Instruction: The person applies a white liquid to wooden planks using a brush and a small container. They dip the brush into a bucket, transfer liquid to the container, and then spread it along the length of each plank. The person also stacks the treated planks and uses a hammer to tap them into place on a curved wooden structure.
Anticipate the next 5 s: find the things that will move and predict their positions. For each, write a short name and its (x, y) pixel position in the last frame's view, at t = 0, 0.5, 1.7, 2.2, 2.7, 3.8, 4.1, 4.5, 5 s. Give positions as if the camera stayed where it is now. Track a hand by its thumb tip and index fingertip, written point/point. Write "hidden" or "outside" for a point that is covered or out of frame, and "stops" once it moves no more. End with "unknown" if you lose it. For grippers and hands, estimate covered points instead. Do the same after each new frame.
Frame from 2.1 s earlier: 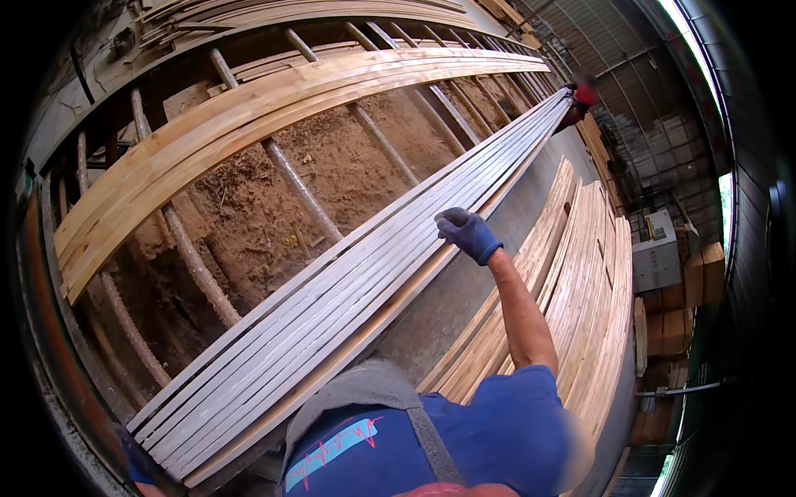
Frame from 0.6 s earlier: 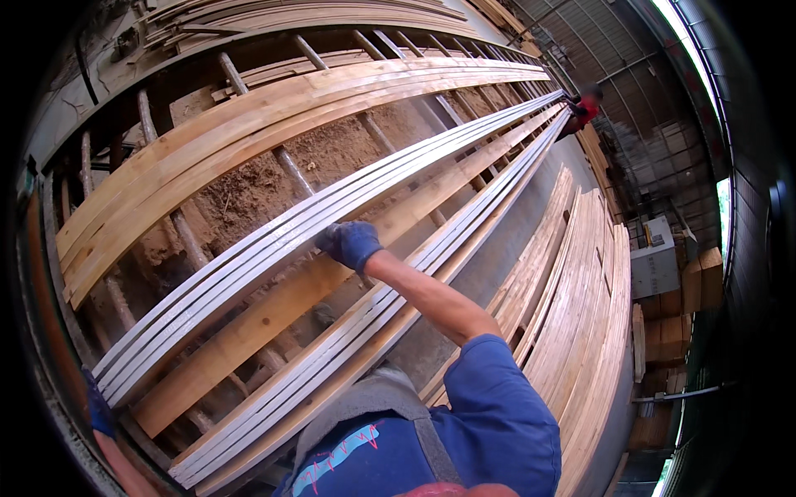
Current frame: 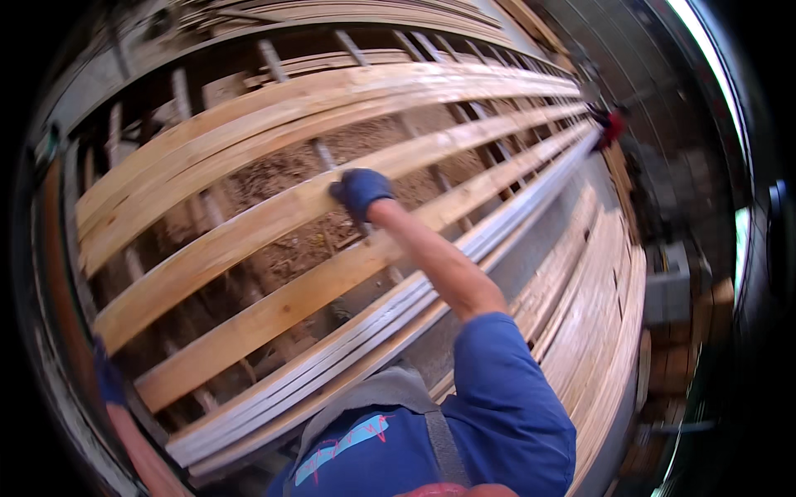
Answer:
bundle of long wooden planks with white glued edges: (305, 201) (311, 203) (358, 218) (322, 164) (258, 198) (239, 255) (238, 217) (241, 241) (260, 236)
left hand: (98, 338)/(104, 330) (103, 330)/(105, 330) (106, 381)/(107, 374) (90, 302)/(91, 297) (102, 285)/(105, 288) (137, 328)/(107, 333) (94, 261)/(73, 260) (108, 239)/(92, 244) (103, 190)/(85, 201)
right hand: (336, 187)/(348, 189) (363, 170)/(364, 180) (387, 202)/(384, 217) (349, 152)/(349, 160) (374, 158)/(369, 164) (351, 234)/(362, 226) (339, 177)/(352, 178) (334, 214)/(339, 215) (349, 255)/(350, 248)

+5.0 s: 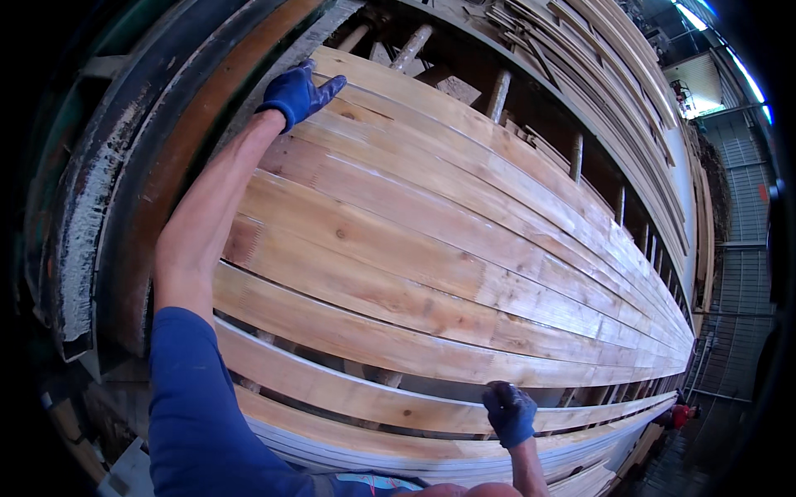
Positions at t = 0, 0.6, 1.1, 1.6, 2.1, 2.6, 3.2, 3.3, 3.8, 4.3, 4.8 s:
bundle of long wooden planks with white glued edges: (435, 298) (394, 317) (419, 312) (434, 267) (493, 226) (467, 261) stops
single long wooden plank: (398, 408) (380, 415) (396, 372) (404, 331) (453, 261) (447, 289) stops
bundle of long wooden planks with white glued edges: (386, 456) (386, 456) (386, 456) (386, 456) (386, 456) (444, 459) (432, 418) (443, 393) (427, 421) (384, 432) (396, 369)
left hand: (338, 83)/(306, 65) (195, 281)/(184, 276) (200, 299)/(195, 286) (210, 259)/(202, 253) (130, 339)/(153, 320) (149, 304)/(156, 286) (166, 259)/(177, 242) (188, 219)/(195, 201) (182, 271)/(187, 251) (186, 323)/(189, 308) (181, 367)/(157, 342)
right hand: (485, 394)/(491, 389) (474, 424)/(481, 424) (467, 421)/(480, 417) (481, 389)/(490, 393) (500, 364)/(506, 364) (415, 489)/(409, 485) (463, 428)/(459, 416) (480, 405)/(475, 394) (468, 428)/(462, 415) (461, 436)/(452, 423) (477, 420)/(458, 419)

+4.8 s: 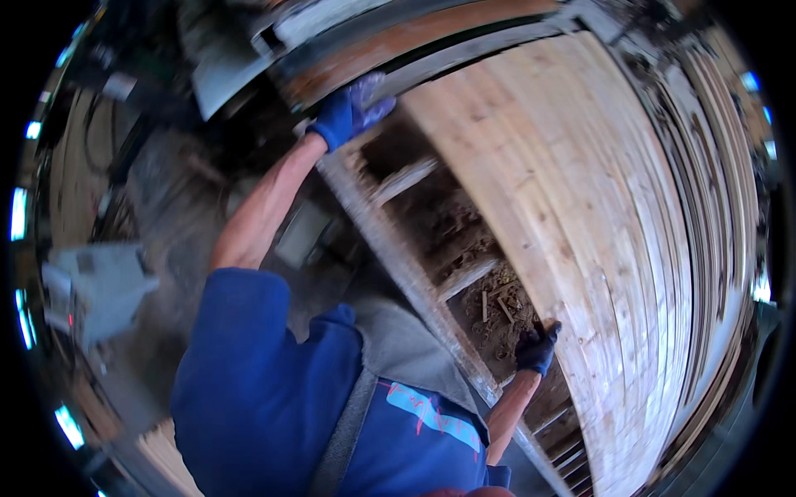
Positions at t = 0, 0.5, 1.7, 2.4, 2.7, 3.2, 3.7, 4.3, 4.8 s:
bundle of long wooden planks with white glued edges: (522, 242) (513, 242) (534, 309) (528, 305) (491, 207) stops
metal putty knife: hidden hidden (385, 222) (606, 292) (612, 304) (531, 95) (501, 79) (347, 132) (332, 237)
left hand: (386, 106)/(377, 80) (251, 225)/(254, 227) (383, 254)/(393, 244) (469, 266)/(460, 255) (472, 266)/(465, 253) (478, 271)/(473, 254) (480, 271)/(478, 258) (484, 274)/(477, 262) (335, 318)/(336, 310)
right hand: (562, 325)/(540, 325) (531, 346)/(538, 338) (399, 288)/(419, 248) (615, 316)/(615, 301) (626, 327)/(623, 321) (551, 106)/(552, 106) (517, 77)/(519, 80) (381, 133)/(376, 128) (337, 242)/(342, 237)

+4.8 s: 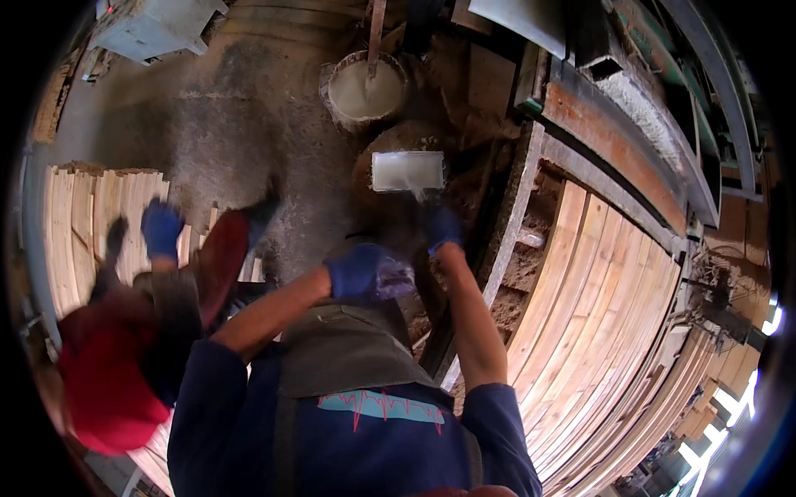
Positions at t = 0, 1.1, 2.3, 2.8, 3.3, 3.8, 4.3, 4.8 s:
bundle of long wooden planks with white glued edges: (550, 304) (550, 304) (550, 304) (542, 348) (541, 321) (538, 304) (531, 330) (475, 392)
metal putty knife: (422, 201) hidden hidden hidden hidden hidden (387, 216) (387, 216)
short pale rectangular block: hidden (573, 73) (557, 133) stops
left hand: (406, 289)/(409, 281) (384, 155)/(374, 151) unknown
right hand: (424, 210)/(427, 209) (564, 92)/(570, 83) (531, 222)/(541, 222) (520, 327)/(519, 334) (503, 343)/(502, 350) (525, 287)/(526, 296) (543, 229)/(547, 233) (432, 444)/(430, 447)

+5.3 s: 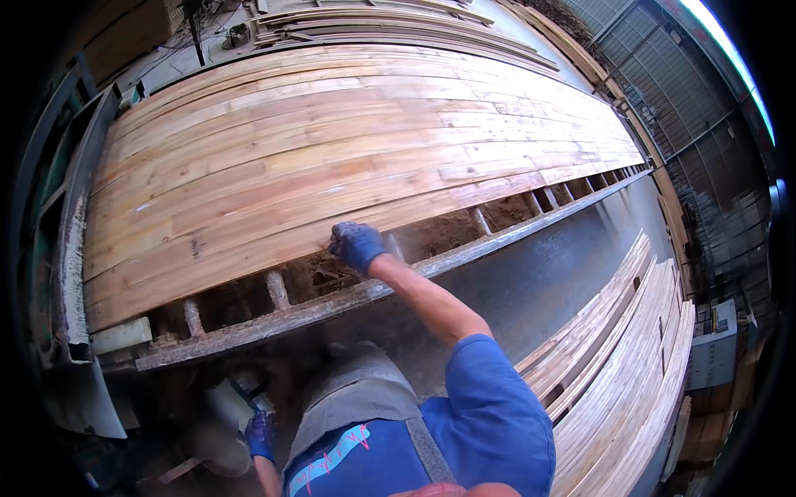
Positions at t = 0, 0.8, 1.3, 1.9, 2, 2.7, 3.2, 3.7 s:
bundle of long wooden planks with white glued edges: (354, 209) (297, 211) (318, 205) (398, 227) stops
metal putty knife: (255, 398) hidden hidden (203, 413) (238, 359) (471, 74) (415, 76) (369, 72)
left hand: (253, 414)/(260, 410) (297, 464)/(299, 465) (276, 425)/(277, 428) (236, 412)/(230, 397) (268, 363)/(261, 346) (435, 248)/(419, 236) (345, 270)/(330, 257) (351, 271)/(316, 257)
right hand: (338, 243)/(345, 240) (410, 243)/(416, 235) (357, 255)/(366, 253) (271, 330)/(257, 308) (310, 348)/(282, 316) (488, 81)/(488, 82) (437, 80)/(434, 81) (390, 66)/(389, 68)

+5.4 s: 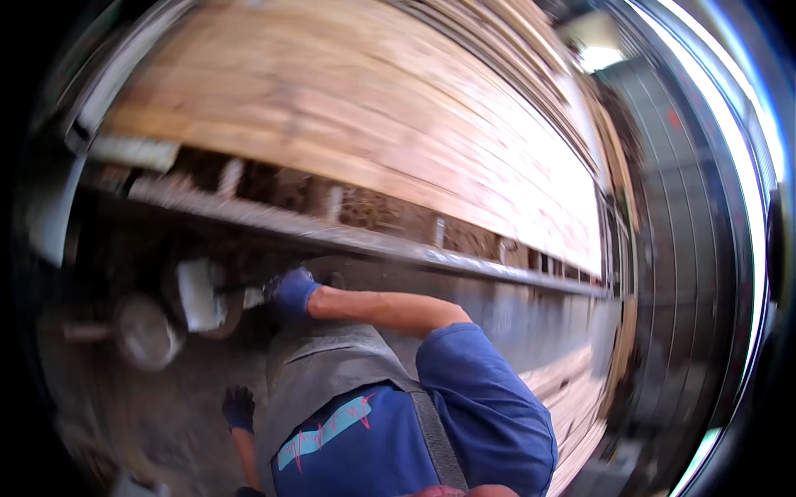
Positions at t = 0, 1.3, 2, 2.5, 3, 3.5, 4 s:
metal putty knife: (249, 294) (470, 346) (589, 268) (596, 230) (589, 229) (580, 228) (580, 187)
left hand: (227, 388)/(235, 383) (499, 281)/(496, 276) (528, 266)/(527, 260) (539, 280)/(535, 275) (531, 279)/(527, 273) (519, 293)/(516, 287) (474, 292)/(467, 285)
right hand: (283, 304)/(281, 297) (472, 350)/(467, 353) (591, 277)/(587, 277) (598, 233)/(597, 235) (585, 231)/(585, 234) (584, 227)/(583, 233) (583, 187)/(579, 187)

